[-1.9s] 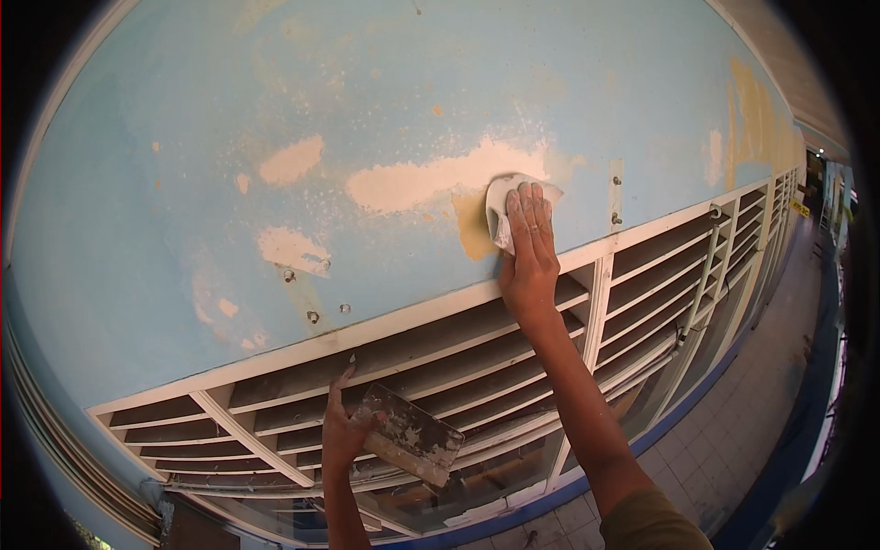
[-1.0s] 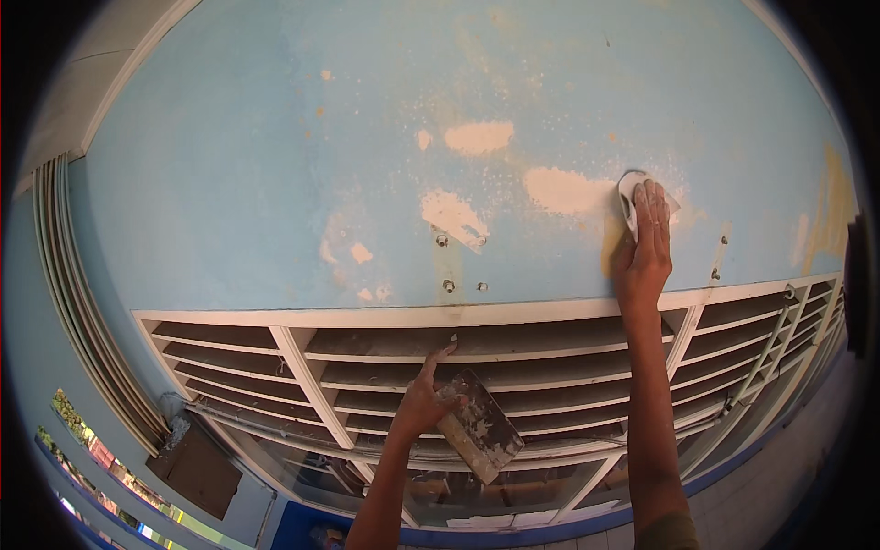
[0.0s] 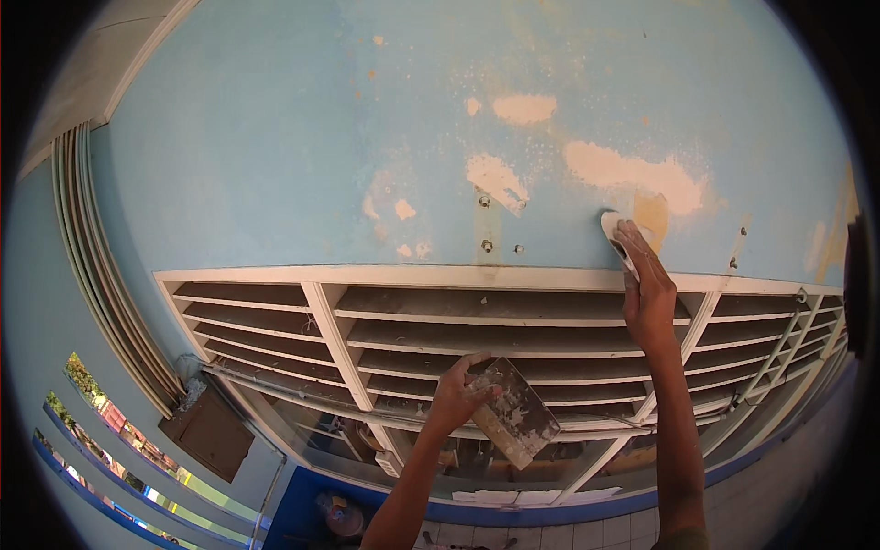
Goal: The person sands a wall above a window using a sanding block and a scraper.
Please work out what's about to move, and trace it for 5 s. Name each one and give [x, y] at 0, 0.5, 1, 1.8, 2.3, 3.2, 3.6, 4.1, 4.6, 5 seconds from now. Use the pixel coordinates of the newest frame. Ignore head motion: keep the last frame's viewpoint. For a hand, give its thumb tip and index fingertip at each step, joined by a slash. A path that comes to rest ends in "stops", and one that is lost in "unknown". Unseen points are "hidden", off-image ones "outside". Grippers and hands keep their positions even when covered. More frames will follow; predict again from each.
folded dusty white sandpaper: [617, 238] [573, 439] hidden hidden [556, 353] [603, 320] [616, 319] [560, 339] [506, 355] [497, 362]
wide plaster-stained metal scraper: [513, 411] [529, 470] [508, 434] [590, 409] [671, 261] [662, 237] [680, 234] [651, 320] [669, 246] [662, 242]
left hand: [504, 391]/[487, 353] [524, 445]/[515, 445] [501, 416]/[496, 416] [568, 394]/[577, 389] [554, 331]/[545, 312] [621, 250]/[609, 267] [642, 247]/[635, 255] [586, 279]/[582, 279] [531, 293]/[524, 291] [517, 300]/[512, 299]
right hand: [636, 267]/[628, 237] [575, 441]/[577, 430] [552, 432]/[561, 423] [563, 435]/[585, 382] [662, 275]/[662, 222] [645, 257]/[645, 206] [666, 252]/[677, 186] [647, 355]/[647, 322] [653, 250]/[653, 211] [642, 240]/[643, 203]

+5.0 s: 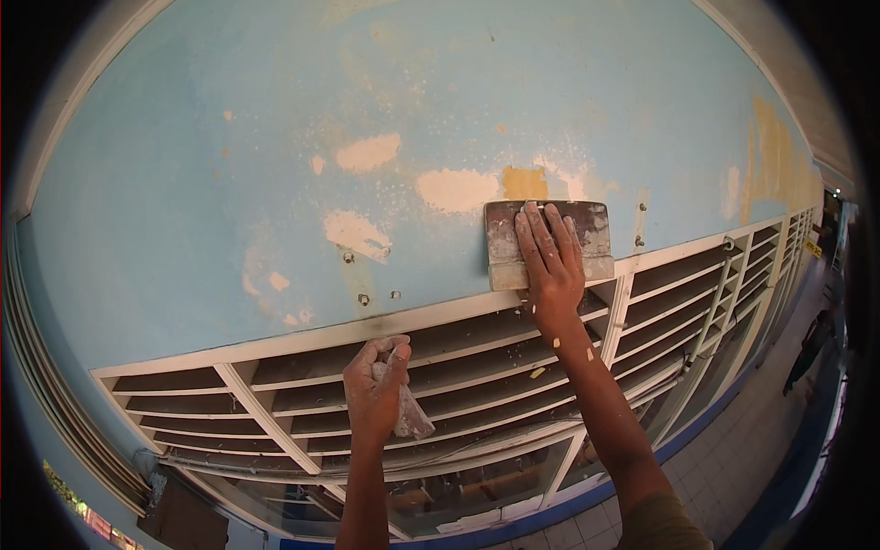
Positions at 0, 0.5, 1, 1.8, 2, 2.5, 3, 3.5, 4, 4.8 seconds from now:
folded dusty white sandpaper: [406, 407] [413, 411] [408, 416] [526, 159] [546, 251] [541, 140] [560, 229] [456, 172] [479, 223] [506, 238]
wide plaster-stained metal scraper: [549, 243] [542, 205] [541, 191] [523, 436] [528, 454] [537, 450] [521, 458] [533, 452] [576, 236] [607, 199]
left hand: [408, 344]/[406, 342] [413, 349]/[414, 348] [422, 403]/[394, 354] [502, 181]/[524, 133] [523, 256]/[561, 225] [524, 177]/[565, 134] [542, 249]/[585, 223] [437, 206]/[470, 156] [446, 244]/[479, 186] [479, 261]/[524, 221]
right hand: [528, 247]/[518, 211] [524, 221]/[512, 176] [517, 217]/[510, 161] [528, 447]/[525, 419] [528, 464]/[529, 438] [532, 458]/[535, 438] [522, 468]/[519, 447] [530, 462]/[529, 440] [551, 251]/[558, 212] [574, 197]/[624, 172]

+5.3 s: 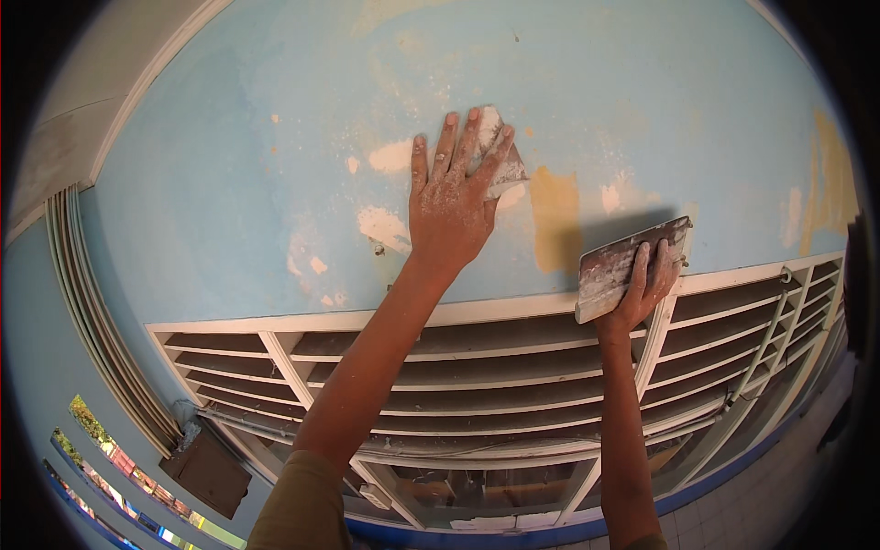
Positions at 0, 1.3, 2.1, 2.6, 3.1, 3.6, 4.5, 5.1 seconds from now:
folded dusty white sandpaper: [498, 155] [531, 265] [535, 251] [535, 217] [448, 147] [368, 92] [622, 182] [586, 127]
wide plaster-stained metal scraper: [631, 267] [623, 297] [626, 298] [625, 302] [626, 302] [618, 301] stops
left hand: [491, 199]/[521, 143] [501, 281]/[552, 263] [511, 276]/[556, 240] [522, 256]/[553, 205] [442, 179]/[462, 130] [393, 117]/[376, 67] [605, 210]/[646, 177] [559, 157]/[607, 122]
right hand: [602, 263]/[647, 242] [624, 296]/[644, 276] [620, 298]/[650, 278] [632, 300]/[648, 283] [629, 300]/[651, 281] [620, 298]/[642, 279] stops

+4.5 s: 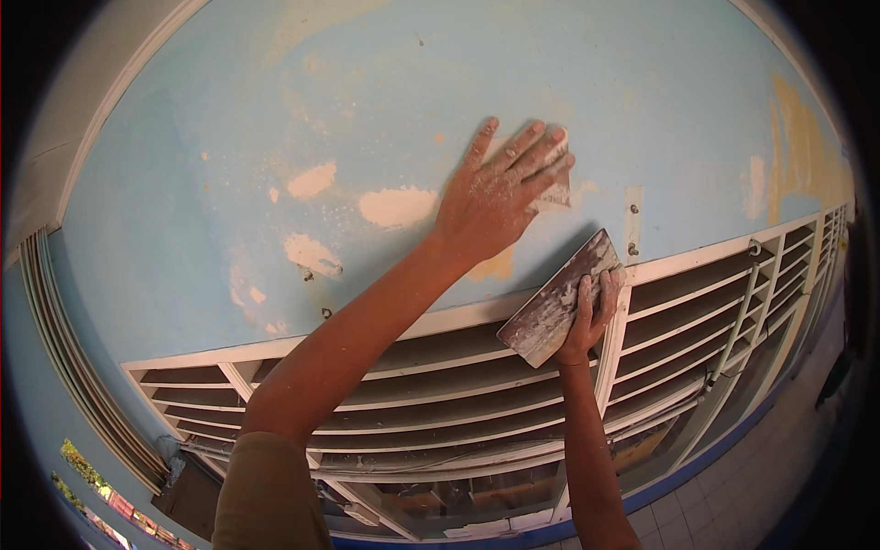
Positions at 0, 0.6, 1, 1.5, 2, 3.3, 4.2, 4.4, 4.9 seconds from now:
folded dusty white sandpaper: [550, 173] [502, 121] [519, 178] [472, 222] [448, 201] [450, 126] [517, 242] [439, 139] [498, 281]
wide plaster-stained metal scraper: [561, 298] [560, 296] [560, 298] [560, 297] [562, 299] [563, 301] [560, 299] [563, 302] [577, 310]
left hand: [536, 205]/[575, 164] [478, 157]/[523, 112] [491, 208]/[539, 170] [444, 243]/[493, 207] [436, 244]/[463, 186] [455, 196]/[488, 152] [487, 245]/[529, 203] [436, 202]/[474, 151] [468, 293]/[515, 260]
right hand: [560, 301]/[586, 276] [560, 298]/[585, 273] [560, 300]/[586, 275] [565, 300]/[587, 278] [565, 302]/[592, 278] [570, 300]/[592, 280] [569, 299]/[593, 278] [572, 301]/[594, 281] [571, 300]/[605, 288]

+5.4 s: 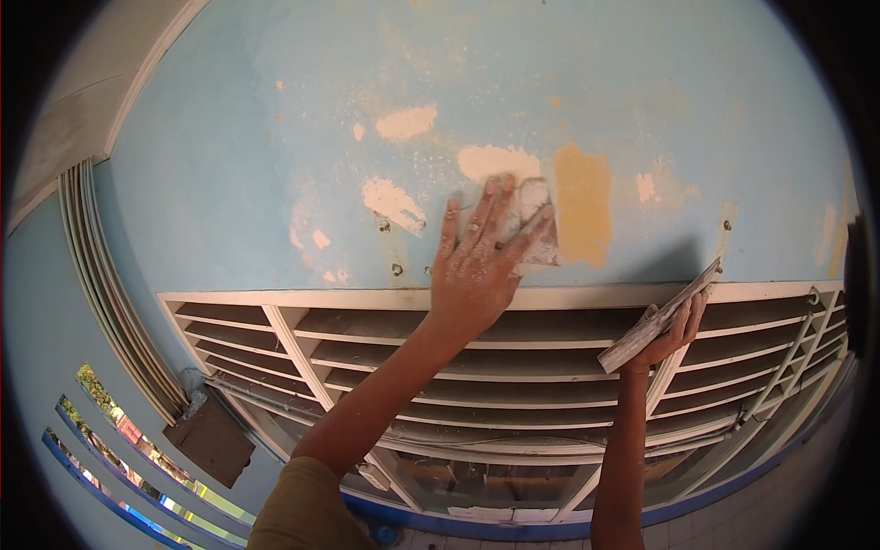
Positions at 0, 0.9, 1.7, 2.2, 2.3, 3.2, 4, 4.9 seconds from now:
folded dusty white sandpaper: [531, 224] [456, 47] [597, 108] [599, 55] outside [719, 199] [559, 176] [399, 523]
wide plaster-stained metal scraper: [660, 316] [651, 311] [648, 308] [645, 303] [638, 300] [639, 303] [677, 371] [486, 491]
left hand: [510, 258]/[540, 208] [480, 95]/[466, 35] [570, 115]/[605, 76] [577, 72]/[606, 31] outside [701, 202]/[734, 190] [530, 214]/[582, 177] [408, 514]/[399, 508]
right hand: [655, 304]/[686, 298] [655, 309]/[680, 294] [643, 307]/[678, 294] [642, 304]/[675, 290] [635, 301]/[670, 287] [640, 307]/[668, 292] [670, 353]/[703, 351] [480, 506]/[485, 493]

